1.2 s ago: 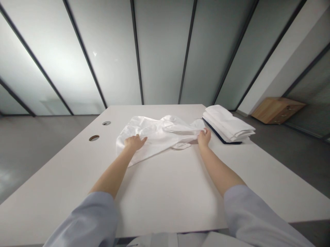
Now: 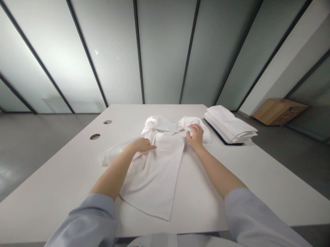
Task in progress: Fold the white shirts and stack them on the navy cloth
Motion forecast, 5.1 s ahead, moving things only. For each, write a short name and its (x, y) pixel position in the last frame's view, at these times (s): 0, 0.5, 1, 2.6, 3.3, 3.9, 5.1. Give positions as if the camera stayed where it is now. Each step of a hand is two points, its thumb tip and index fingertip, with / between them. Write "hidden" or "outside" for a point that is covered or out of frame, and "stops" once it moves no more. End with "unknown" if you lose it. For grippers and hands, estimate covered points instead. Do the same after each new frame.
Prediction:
white long-sleeved button-up shirt: (160, 151) (160, 158) (160, 158) (162, 156) (160, 163) (161, 164) (159, 150)
left hand: (155, 146)/(148, 150) (154, 138)/(150, 132) (143, 137)/(136, 130) (147, 133)/(141, 133) (153, 134)/(155, 128) (155, 139)/(149, 137) (153, 134)/(147, 129)
right hand: (187, 133)/(187, 127) (173, 142)/(169, 141) (177, 135)/(178, 133) (186, 130)/(188, 131) (169, 134)/(166, 131) (171, 138)/(171, 136) (167, 138)/(168, 133)

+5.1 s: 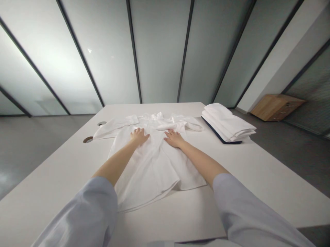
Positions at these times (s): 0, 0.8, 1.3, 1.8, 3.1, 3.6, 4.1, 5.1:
white long-sleeved button-up shirt: (156, 151) (158, 158) stops
left hand: (149, 135)/(144, 130) (147, 140)/(144, 138) (147, 139)/(140, 134) unknown
right hand: (165, 138)/(165, 133) (169, 143)/(172, 142) (168, 134)/(170, 129) (170, 139)/(173, 133) (172, 137)/(173, 133) (172, 138)/(172, 134) (173, 138)/(173, 134) (173, 141)/(173, 136)

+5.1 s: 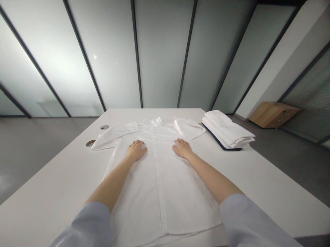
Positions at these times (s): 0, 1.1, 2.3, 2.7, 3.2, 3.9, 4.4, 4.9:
left hand: (145, 148)/(144, 144) (152, 143)/(151, 140) (152, 140)/(154, 135) (143, 156)/(145, 154) (140, 160)/(140, 158) (162, 140)/(159, 141) (158, 137)/(153, 138) (153, 154)/(151, 150)
right hand: (174, 146)/(174, 142) (190, 117)/(193, 111) (177, 142)/(174, 135) (184, 139)/(189, 131) (188, 139)/(186, 137) (175, 141)/(173, 138) (178, 139)/(179, 136) (183, 135)/(182, 136)

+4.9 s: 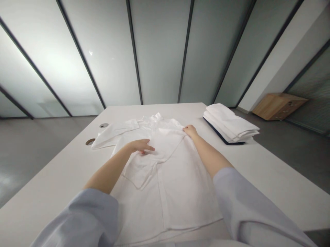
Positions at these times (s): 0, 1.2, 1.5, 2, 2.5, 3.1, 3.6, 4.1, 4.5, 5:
white long-sleeved button-up shirt: (162, 162) (163, 147) (161, 148) (160, 148) (161, 149) (160, 160) stops
left hand: (153, 151)/(152, 146) (150, 134)/(148, 136) (148, 144)/(142, 148) (139, 150)/(138, 145) (146, 146)/(144, 138) (146, 142)/(141, 137) (143, 142)/(140, 137) unknown
right hand: (184, 130)/(183, 131) (174, 136)/(178, 133) (177, 136)/(178, 132) (180, 137)/(180, 134) (173, 141)/(176, 134) (171, 145)/(171, 140) (172, 143)/(172, 137) (172, 143)/(173, 137) (173, 138)/(172, 135) (168, 139)/(167, 132)

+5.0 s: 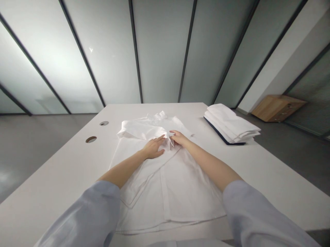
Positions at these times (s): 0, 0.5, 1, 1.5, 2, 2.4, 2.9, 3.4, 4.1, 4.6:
left hand: (163, 151)/(166, 139) (154, 144)/(159, 133) (136, 140)/(140, 131) (135, 142)/(137, 134) (154, 145)/(150, 136) (173, 157)/(179, 152) (178, 157)/(181, 151) (150, 142)/(146, 134) unknown
right hand: (170, 139)/(169, 132) (192, 135)/(190, 134) (202, 142)/(200, 140) (205, 152)/(202, 150) (181, 147)/(181, 146) (181, 146)/(181, 147) (187, 139)/(186, 140) (179, 148)/(178, 141) (185, 150)/(190, 150) (175, 142)/(175, 136)

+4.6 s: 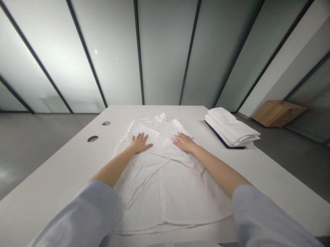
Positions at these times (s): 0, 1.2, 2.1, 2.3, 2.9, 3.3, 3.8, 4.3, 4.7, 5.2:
white long-sleeved button-up shirt: (163, 164) (161, 181) (161, 182) (161, 182) (161, 182) (161, 183) (160, 178) (161, 168) (160, 155) (160, 147)
left hand: (152, 145)/(147, 135) (153, 145)/(148, 138) (154, 131)/(151, 131) (152, 126)/(151, 131) (153, 135)/(151, 129) (155, 139)/(149, 133) (166, 148)/(159, 139) (161, 140)/(158, 133) (159, 147)/(153, 139) (156, 141)/(152, 136)
right hand: (174, 143)/(174, 138) (169, 145)/(171, 140) (168, 133)/(168, 131) (170, 130)/(169, 131) (166, 135)/(168, 129) (162, 140)/(167, 134) (164, 136)/(168, 131) (166, 145)/(168, 139) (166, 137)/(167, 132) (168, 147)/(172, 140)

